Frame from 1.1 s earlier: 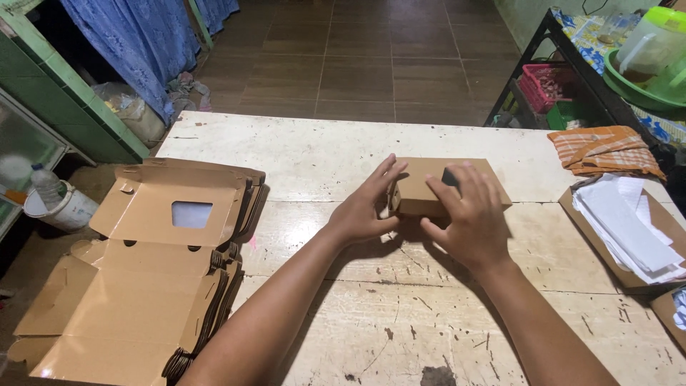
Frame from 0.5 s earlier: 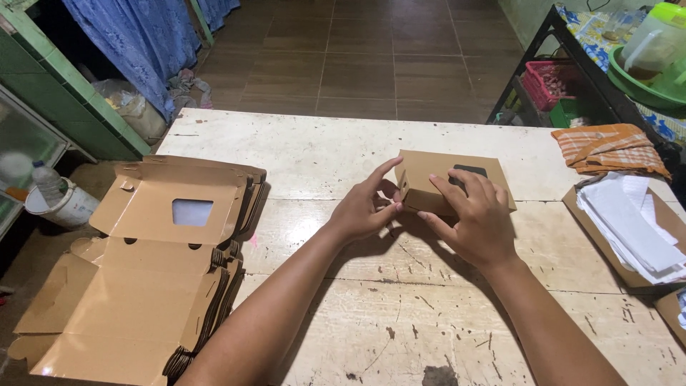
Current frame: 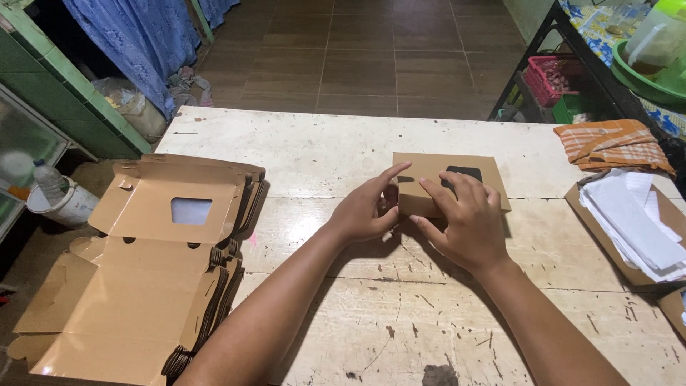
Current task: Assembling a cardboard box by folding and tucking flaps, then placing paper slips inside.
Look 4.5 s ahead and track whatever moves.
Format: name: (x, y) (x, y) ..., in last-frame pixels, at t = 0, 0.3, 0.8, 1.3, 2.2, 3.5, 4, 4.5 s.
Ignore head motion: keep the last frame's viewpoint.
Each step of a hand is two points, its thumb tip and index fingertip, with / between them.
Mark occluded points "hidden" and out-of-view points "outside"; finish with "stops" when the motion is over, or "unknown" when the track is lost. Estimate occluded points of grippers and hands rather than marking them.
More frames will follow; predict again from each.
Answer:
folded brown cardboard box with window: (450, 183) (455, 184) (455, 183) (455, 184) (436, 189) (420, 209) (418, 222) (309, 104)
left hand: (397, 215)/(407, 165) (399, 209)/(404, 158) (399, 211)/(407, 162) (391, 216)/(408, 166) (396, 189)/(387, 156) (383, 201)/(391, 172) (367, 181)/(382, 170) (407, 197)/(396, 209)
right hand: (416, 218)/(419, 182) (418, 216)/(426, 180) (417, 220)/(425, 180) (420, 219)/(425, 183) (462, 186)/(484, 161) (454, 205)/(459, 170) (430, 274)/(428, 197) (324, 154)/(314, 77)

